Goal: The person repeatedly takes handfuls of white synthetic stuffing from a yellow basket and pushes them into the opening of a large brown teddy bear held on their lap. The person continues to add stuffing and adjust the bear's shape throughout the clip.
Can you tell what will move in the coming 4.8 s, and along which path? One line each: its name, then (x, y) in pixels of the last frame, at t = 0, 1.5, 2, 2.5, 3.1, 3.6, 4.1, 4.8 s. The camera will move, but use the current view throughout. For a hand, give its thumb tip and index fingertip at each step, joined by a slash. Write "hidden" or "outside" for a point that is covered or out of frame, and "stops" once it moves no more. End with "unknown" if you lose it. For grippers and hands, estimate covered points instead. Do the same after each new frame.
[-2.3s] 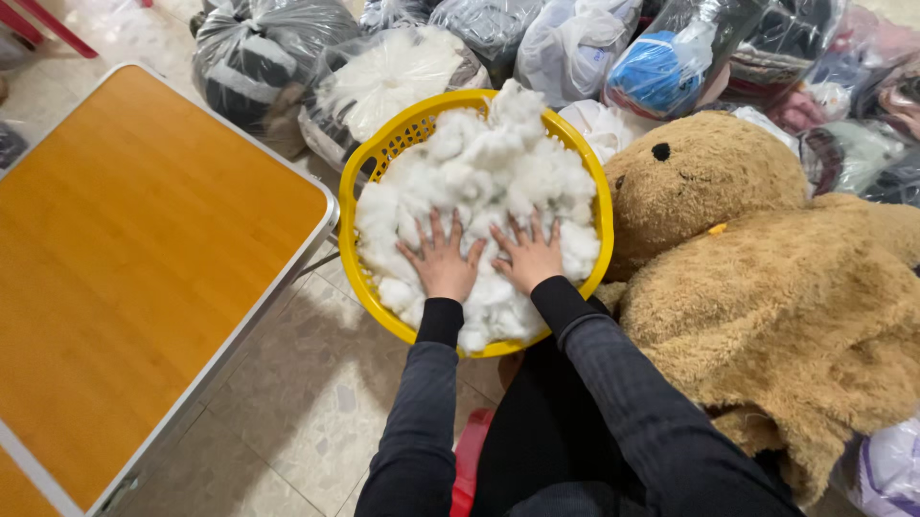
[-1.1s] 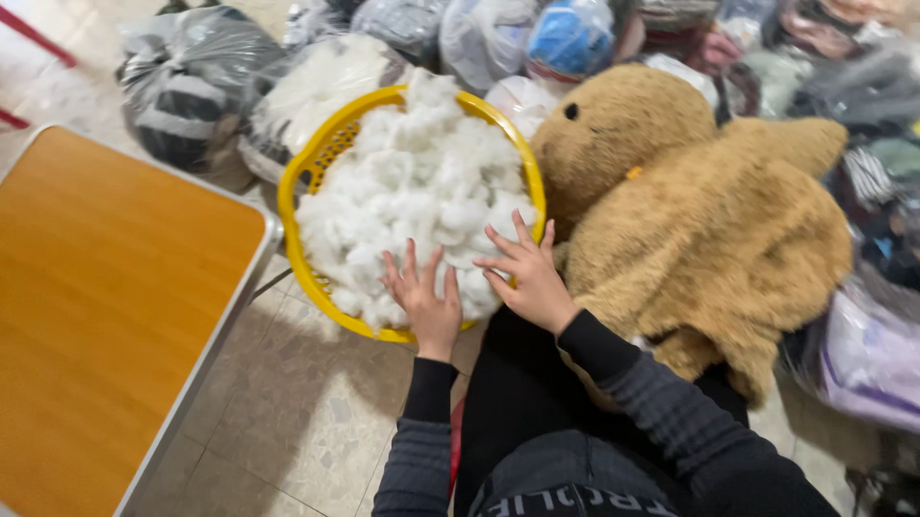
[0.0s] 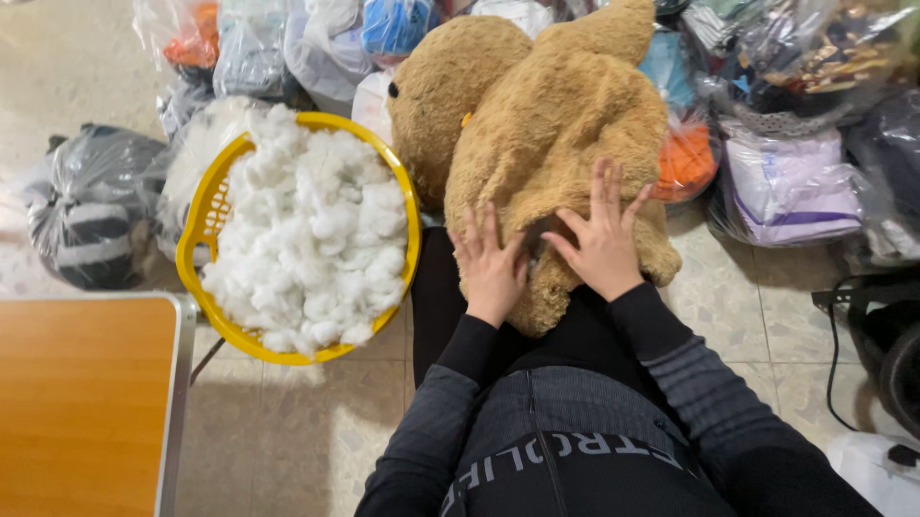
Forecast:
large brown teddy bear: (546, 144) (539, 137) (538, 132) (535, 131) (534, 138) (537, 137) (534, 137) (527, 132)
clump of white stuffing: hidden (524, 255) (528, 272) (542, 283) (530, 259) (520, 248) (547, 272) (532, 260)
left hand: (522, 259)/(522, 234) (498, 262)/(501, 260) (500, 290)/(510, 285) (527, 289)/(534, 274) (499, 251)/(500, 235) (503, 244)/(495, 246) (511, 282)/(516, 272) (490, 283)/(499, 269)
right hand: (550, 237)/(562, 215) (545, 249)/(547, 252) (559, 285)/(541, 280) (530, 296)/(531, 252) (544, 269)/(533, 246) (533, 243)/(532, 233) (548, 275)/(545, 261) (537, 295)/(538, 240)

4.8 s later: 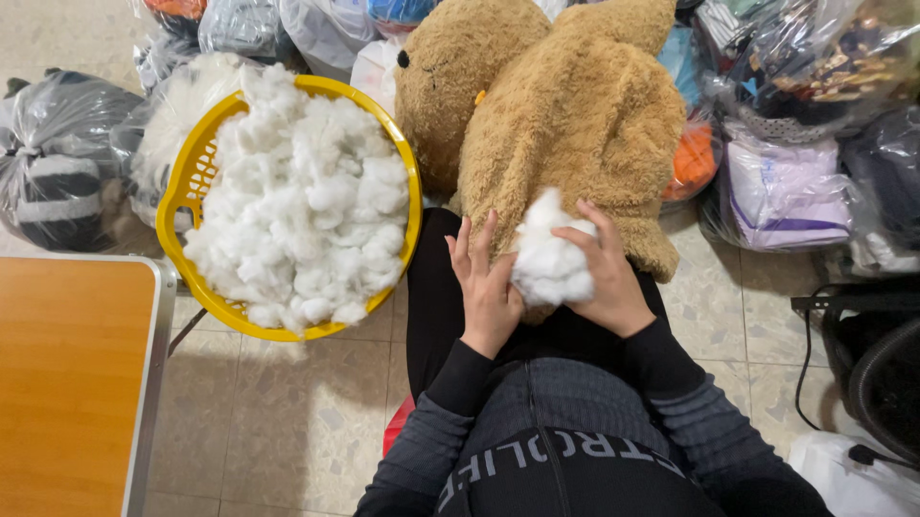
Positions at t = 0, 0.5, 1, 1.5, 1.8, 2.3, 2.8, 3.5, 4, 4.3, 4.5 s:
clump of white stuffing: (551, 256) (551, 249) (550, 254) (478, 231) (423, 222) (309, 221) (239, 197) hidden hidden hidden hidden
left hand: (505, 277)/(516, 262) (564, 311)/(543, 223) (541, 261)/(556, 237) (456, 242)/(461, 201) (406, 239)/(403, 195) (292, 234)/(268, 208) (275, 204)/(217, 187) (290, 212)/(288, 214) (293, 214)/(289, 211) (259, 199)/(246, 192) (249, 208)/(233, 196)
right hand: (551, 292)/(559, 236) (547, 277)/(556, 215) (532, 287)/(595, 209) (517, 254)/(521, 224) (502, 267)/(496, 254) (400, 214)/(397, 208) (316, 251)/(289, 199) (348, 255)/(330, 216) (371, 246)/(358, 223) (349, 244)/(329, 214) (346, 241)/(329, 214)

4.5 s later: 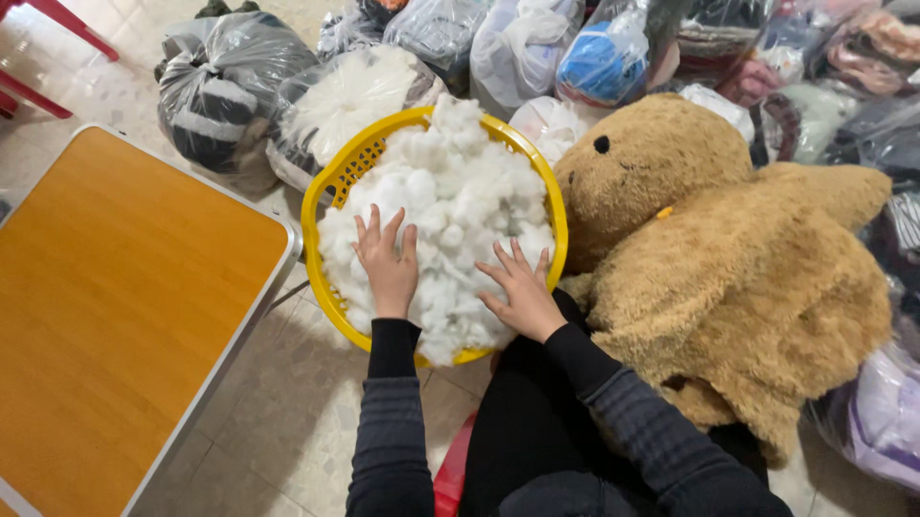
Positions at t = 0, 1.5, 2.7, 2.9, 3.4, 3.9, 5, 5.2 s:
large brown teddy bear: (716, 258) (727, 265) (722, 266) (724, 272) (738, 282) stops
clump of white stuffing: hidden hidden (667, 381) (691, 410) (689, 430) (702, 443) (690, 431) (647, 396)
left hand: (413, 231)/(404, 213) (654, 377)/(664, 362) (643, 364)/(636, 358) (645, 396)/(651, 399) (640, 441)/(654, 444) (692, 475)/(732, 423) (666, 444)/(682, 406) (604, 390)/(605, 365)
right hand: (482, 299)/(478, 266) (773, 398)/(769, 395) (699, 388)/(703, 396) (716, 421)/(713, 424) (692, 459)/(714, 441) (680, 463)/(734, 408) (677, 458)/(732, 404) (643, 434)/(706, 387)

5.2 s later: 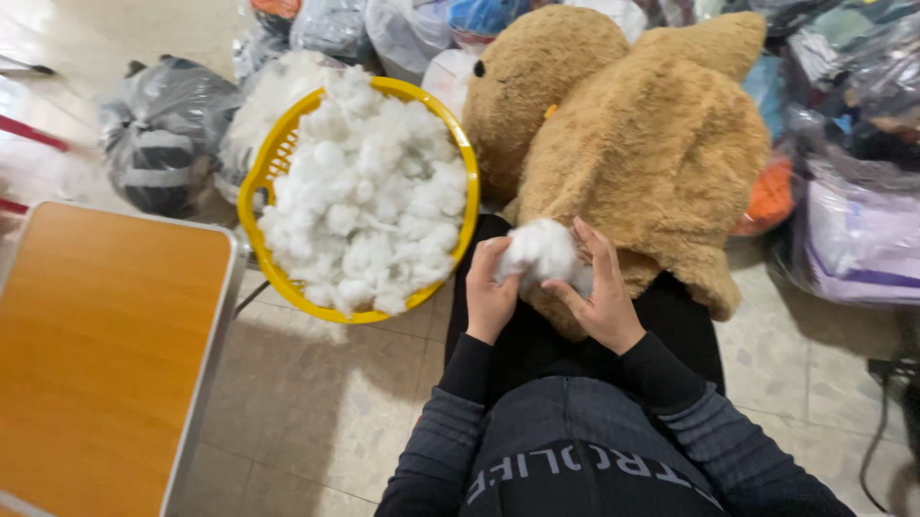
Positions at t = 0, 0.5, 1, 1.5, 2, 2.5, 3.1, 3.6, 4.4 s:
clump of white stuffing: (545, 254) (391, 188) hidden hidden hidden hidden hidden hidden hidden
left hand: (519, 267)/(509, 244) (414, 201)/(396, 169) (435, 209)/(420, 196) (471, 251)/(439, 224) (557, 290)/(552, 256) (570, 290)/(576, 275) (566, 260)/(557, 263) (560, 260)/(553, 262) (543, 248)/(538, 253)
right hand: (547, 284)/(577, 223) (545, 283)/(552, 238) (541, 297)/(540, 252) (516, 300)/(515, 253) (563, 296)/(573, 261) (606, 283)/(607, 268) (601, 282)/(609, 257) (565, 270)/(575, 267) (642, 309)/(622, 290)

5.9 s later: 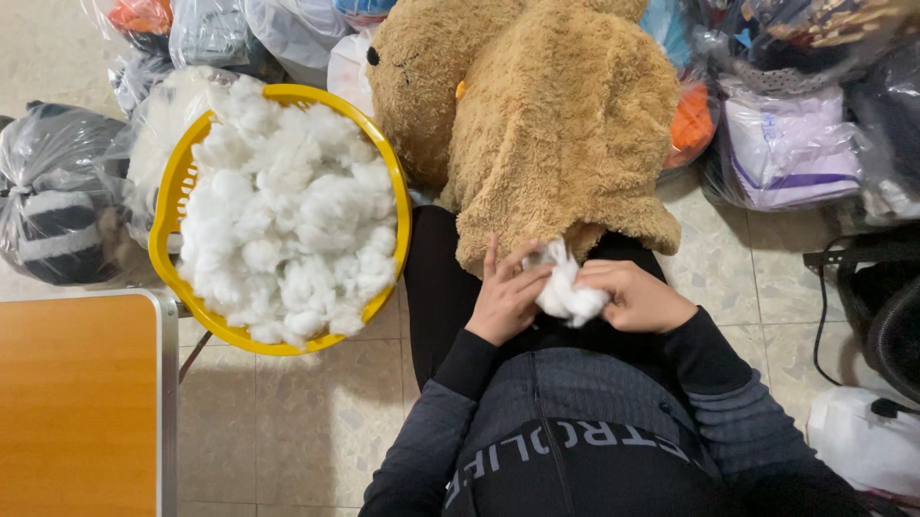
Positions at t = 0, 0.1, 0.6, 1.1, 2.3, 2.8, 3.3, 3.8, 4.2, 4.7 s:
clump of white stuffing: (566, 287) (570, 292) (562, 251) (524, 264) (506, 265) (523, 274) (518, 281) (507, 262) (503, 271) (495, 285)
left hand: (534, 293)/(551, 277) (535, 305)/(555, 288) (547, 290)/(527, 253) (531, 259)/(530, 230) (487, 266)/(486, 238) (497, 272)/(499, 240) (499, 268)/(489, 241) (501, 261)/(469, 219) (489, 269)/(475, 228) (481, 286)/(474, 237)
right hand: (608, 308)/(576, 297) (612, 314)/(579, 307) (579, 250)/(578, 220) (552, 258)/(541, 233) (549, 255)/(554, 241) (550, 314)/(556, 295) (534, 335)/(530, 311) (529, 309)/(504, 284) (532, 269)/(531, 219) (514, 279)/(513, 232)

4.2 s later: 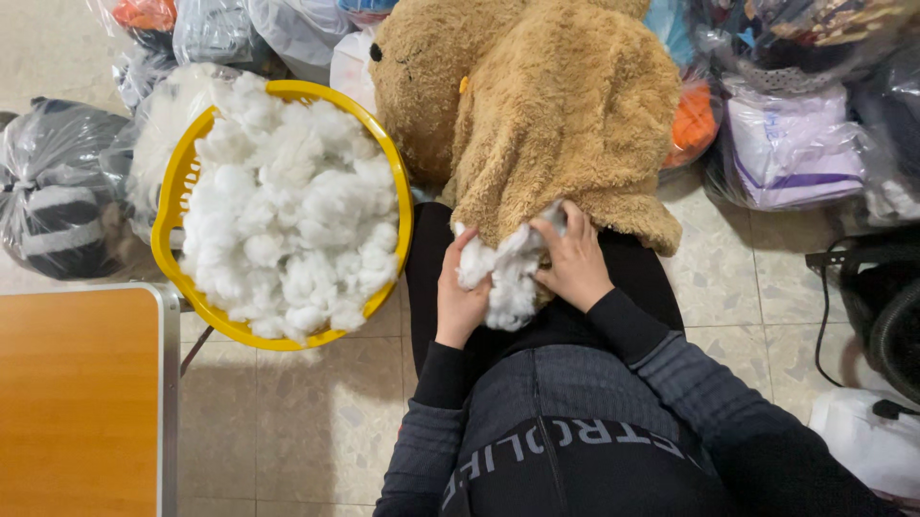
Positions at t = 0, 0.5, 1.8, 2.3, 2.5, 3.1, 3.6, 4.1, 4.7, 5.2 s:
large brown teddy bear: (549, 108) (550, 109) (541, 114) (541, 114) (538, 109) (546, 101) (539, 103) (540, 111) (509, 127) (479, 120)
clump of white stuffing: (505, 273) (497, 286) (456, 275) (490, 262) (486, 269) (515, 264) (449, 265) (372, 276) (249, 265) hidden
left hand: (491, 271)/(476, 230) (482, 287)/(476, 238) (441, 284)/(412, 232) (492, 271)/(476, 250) (487, 283)/(471, 261) (485, 308)/(492, 297) (438, 296)/(422, 267) (356, 300)/(340, 274) (297, 273)/(200, 267) (272, 240)/(233, 221)
right hand: (533, 270)/(533, 220) (515, 280)/(515, 234) (462, 297)/(471, 285) (479, 301)/(472, 281) (519, 226)/(496, 208) (536, 132)/(537, 132) (517, 261)/(472, 231) (501, 251)/(493, 223) (478, 267)/(451, 222) (364, 276)/(337, 236)

